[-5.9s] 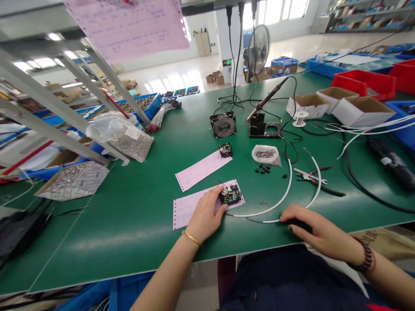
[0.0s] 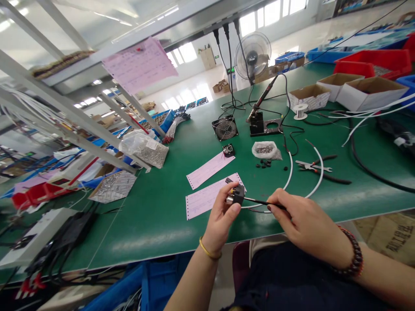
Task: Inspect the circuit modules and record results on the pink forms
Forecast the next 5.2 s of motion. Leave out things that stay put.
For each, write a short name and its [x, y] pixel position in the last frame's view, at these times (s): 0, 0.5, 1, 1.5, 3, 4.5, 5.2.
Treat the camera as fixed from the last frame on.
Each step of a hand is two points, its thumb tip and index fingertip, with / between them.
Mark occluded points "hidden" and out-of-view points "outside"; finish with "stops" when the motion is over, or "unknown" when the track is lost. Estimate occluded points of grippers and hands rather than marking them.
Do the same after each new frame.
larger black circuit module: [235, 194] [244, 202] [246, 207] [245, 202] [229, 186] hidden [228, 183]
smaller black circuit module: [228, 150] [228, 150] [228, 150] [228, 150] [228, 150] [252, 173] [261, 186]
black tweezers: [263, 203] [263, 203] [263, 213] [264, 199] [299, 180] [278, 186] [278, 193]
left hand: [238, 203]/[237, 185] [251, 212]/[246, 194] [258, 219]/[250, 197] [255, 209]/[248, 195] [231, 191]/[234, 176] [251, 179]/[249, 169] [267, 195]/[259, 180]
right hand: [271, 205]/[271, 211] [265, 204]/[270, 213] [264, 210]/[266, 221] [263, 200]/[268, 209] [310, 182]/[308, 197] [285, 190]/[285, 195] [279, 193]/[280, 203]

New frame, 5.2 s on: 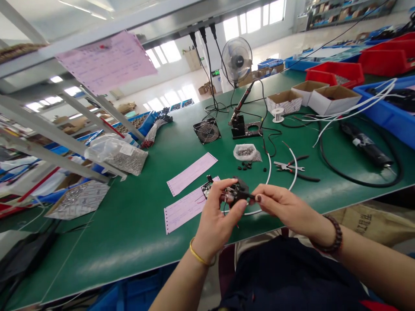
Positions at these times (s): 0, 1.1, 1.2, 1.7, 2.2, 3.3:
smaller black circuit module: [237, 193] [240, 198] [233, 192] [202, 172] [204, 160] [208, 156]
black tweezers: [254, 198] [256, 205] [251, 195] [287, 154] [293, 137] [294, 138]
left hand: [244, 201]/[237, 185] [244, 203]/[237, 188] [241, 199]/[235, 186] [208, 177]/[202, 165] [208, 165]/[206, 151] [211, 162]/[205, 151]
right hand: [255, 197]/[258, 207] [254, 199]/[259, 211] [254, 196]/[257, 204] [287, 160]/[290, 167] [295, 144]/[291, 141] [309, 176]/[306, 174]

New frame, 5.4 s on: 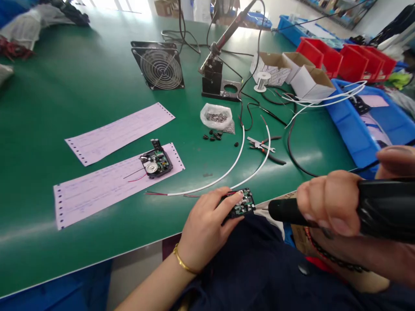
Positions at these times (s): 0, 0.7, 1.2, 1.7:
black electric screwdriver: [350, 209] [313, 198] [316, 198] [308, 196]
right hand: outside/[384, 163] [310, 190]/[327, 189] [332, 196]/[343, 185] [326, 186]/[326, 189]

